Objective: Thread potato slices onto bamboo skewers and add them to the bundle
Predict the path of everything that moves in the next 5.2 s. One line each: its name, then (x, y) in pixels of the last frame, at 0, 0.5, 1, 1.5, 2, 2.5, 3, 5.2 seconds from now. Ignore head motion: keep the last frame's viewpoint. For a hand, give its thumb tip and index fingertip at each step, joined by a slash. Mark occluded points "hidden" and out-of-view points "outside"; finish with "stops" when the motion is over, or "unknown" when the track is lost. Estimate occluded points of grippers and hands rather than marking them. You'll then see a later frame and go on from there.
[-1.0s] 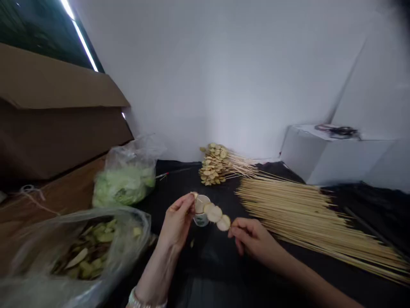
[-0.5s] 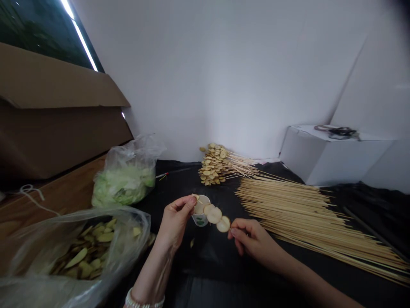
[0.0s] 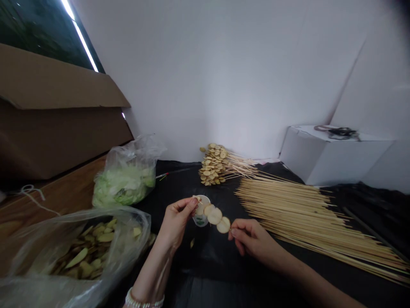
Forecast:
bamboo skewer loaded with potato slices: (217, 217) (215, 218) (217, 217) (217, 216) (215, 214) (215, 215) (217, 214) (222, 148)
left hand: (199, 201)/(200, 201) (200, 202)/(201, 203) (201, 204)/(203, 205) (199, 201)/(200, 200) (206, 205)/(208, 206) (203, 203)/(204, 202) (207, 204)/(207, 199) unknown
right hand: (230, 231)/(230, 242) (229, 232)/(229, 244) (231, 229)/(232, 240) (232, 230)/(233, 241) (229, 228)/(229, 239) (228, 228)/(227, 239) (228, 227)/(227, 238) (228, 149)/(229, 150)

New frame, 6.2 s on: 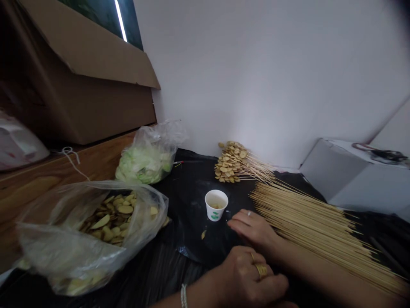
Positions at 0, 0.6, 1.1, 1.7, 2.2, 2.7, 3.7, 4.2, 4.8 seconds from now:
white paper cup: (216, 205) (216, 203) (220, 206) (226, 199) (233, 196) (236, 194) (221, 206) stops
handful of potato slices: (216, 205) (215, 205) (226, 206) (216, 218) (218, 216) (220, 217) (197, 203) (231, 232) (234, 240)
left hand: outside/(290, 295) (206, 190)/(206, 182) (206, 192)/(216, 194) (212, 200)/(220, 202) (216, 200)/(222, 200) (218, 202)/(225, 202) (196, 186)/(199, 185) (241, 213)/(247, 219) (243, 232)/(252, 226)
right hand: (234, 225)/(226, 228) (216, 217)/(224, 191) (230, 214)/(223, 193) (225, 209)/(213, 201) (244, 202)/(232, 185) (241, 202)/(229, 188) (220, 219)/(225, 194) (276, 197)/(271, 196) (287, 213)/(288, 220)

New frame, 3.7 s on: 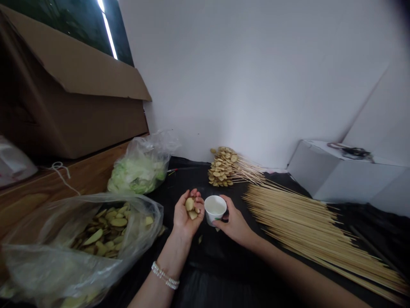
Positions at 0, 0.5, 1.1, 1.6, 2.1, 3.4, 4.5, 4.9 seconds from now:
handful of potato slices: (192, 209) (226, 233) (231, 241) (230, 237) (229, 236) (234, 243) (228, 236) (226, 236)
bamboo skewer: hidden hidden hidden hidden (293, 221) (264, 242) (265, 223) (265, 224)
left hand: (190, 192)/(192, 191) (233, 215)/(239, 219) (237, 233)/(246, 227) (235, 217)/(245, 223) (234, 216)/(243, 221) (229, 212)/(246, 220) (241, 215)/(243, 213) (237, 212)/(237, 207)
right hand: (215, 223)/(218, 198) (265, 196)/(261, 196) (277, 211)/(278, 218) (290, 223)/(285, 223) (283, 219)/(280, 222) (242, 236)/(238, 233) (258, 222)/(250, 216) (261, 224)/(249, 214)

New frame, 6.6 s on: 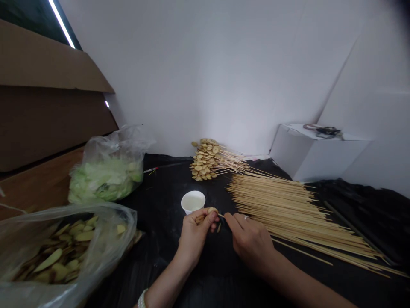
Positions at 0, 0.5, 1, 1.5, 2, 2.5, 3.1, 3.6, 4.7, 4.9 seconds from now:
handful of potato slices: (200, 220) (203, 222) (204, 223) (198, 218) (206, 238) (212, 241) (213, 251) (212, 246) (211, 242) (210, 242)
bamboo skewer: (247, 228) (244, 229) (241, 228) (235, 223) (233, 217) (234, 213) (233, 227) stops
small round potato slice: (213, 211) (217, 213) (218, 215) (212, 210) (223, 210) (224, 206) (220, 223) (222, 215) (221, 220) (221, 219)
left hand: (219, 213)/(219, 215) (224, 215)/(223, 220) (221, 214)/(223, 220) (218, 211)/(220, 217) (211, 204)/(221, 213) (217, 221)/(226, 217) (213, 211)/(232, 231) (213, 208)/(228, 228) (208, 207)/(225, 220) (208, 206)/(225, 220)
right hand: (235, 224)/(225, 217) (230, 221)/(224, 225) (231, 223)/(224, 226) (231, 221)/(227, 228) (233, 217)/(229, 223) (231, 214)/(228, 220) (223, 237)/(226, 241) (223, 235)/(227, 233) (221, 229)/(215, 234) (220, 232)/(216, 235)

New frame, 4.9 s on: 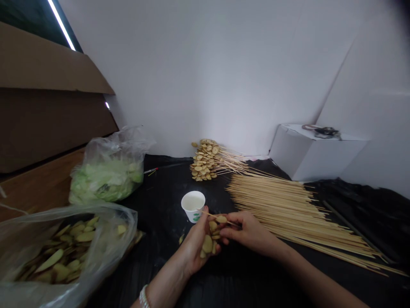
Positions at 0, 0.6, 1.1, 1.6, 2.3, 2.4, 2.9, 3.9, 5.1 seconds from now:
handful of potato slices: (210, 242) (206, 243) (187, 226) (185, 225) (185, 224) (185, 224) hidden hidden hidden
bamboo skewer: (233, 224) (238, 214) (234, 211) (230, 216) stops
small round potato slice: (221, 219) (228, 209) (225, 207) (221, 212) stops
round potato slice: (213, 226) (220, 219) (195, 199) (191, 198) (192, 199) (192, 199) (194, 201) (196, 203) (200, 204)
left hand: (208, 206)/(224, 220) (221, 215)/(222, 219) (198, 198)/(200, 196) (194, 195)/(197, 195) (194, 196)/(197, 197) (195, 197)/(197, 198) (198, 199)/(200, 202) (203, 202)/(205, 206) (202, 202)/(207, 206)
right hand: (219, 231)/(216, 234) (225, 218)/(223, 220) (231, 212)/(230, 222) (229, 218)/(220, 220) (229, 218)/(222, 223) (229, 218)/(222, 222) (228, 220)/(219, 224) (227, 221)/(222, 228) (230, 220)/(221, 221)

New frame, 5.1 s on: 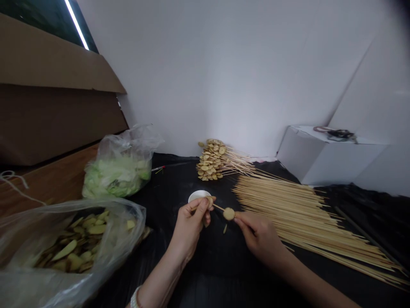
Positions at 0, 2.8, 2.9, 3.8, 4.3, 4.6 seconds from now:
handful of potato slices: hidden (219, 236) (219, 238) (214, 246) (198, 234) (194, 230)
bamboo skewer: (237, 218) (242, 215) (243, 215) (244, 212) (243, 212) (239, 216)
small round potato slice: (229, 214) (235, 210) (236, 209) (237, 207) (236, 206) (230, 212)
round potato slice: (209, 203) (227, 202) (227, 202) (229, 199) (226, 199) (220, 206)
round potato slice: hidden (227, 220) (227, 219) (228, 217) (209, 202) (202, 198)
left hand: (212, 201)/(216, 205) (219, 209)/(230, 215) (222, 211)/(229, 216) (231, 220)/(228, 218) (210, 201)/(210, 200) (202, 196)/(204, 196)

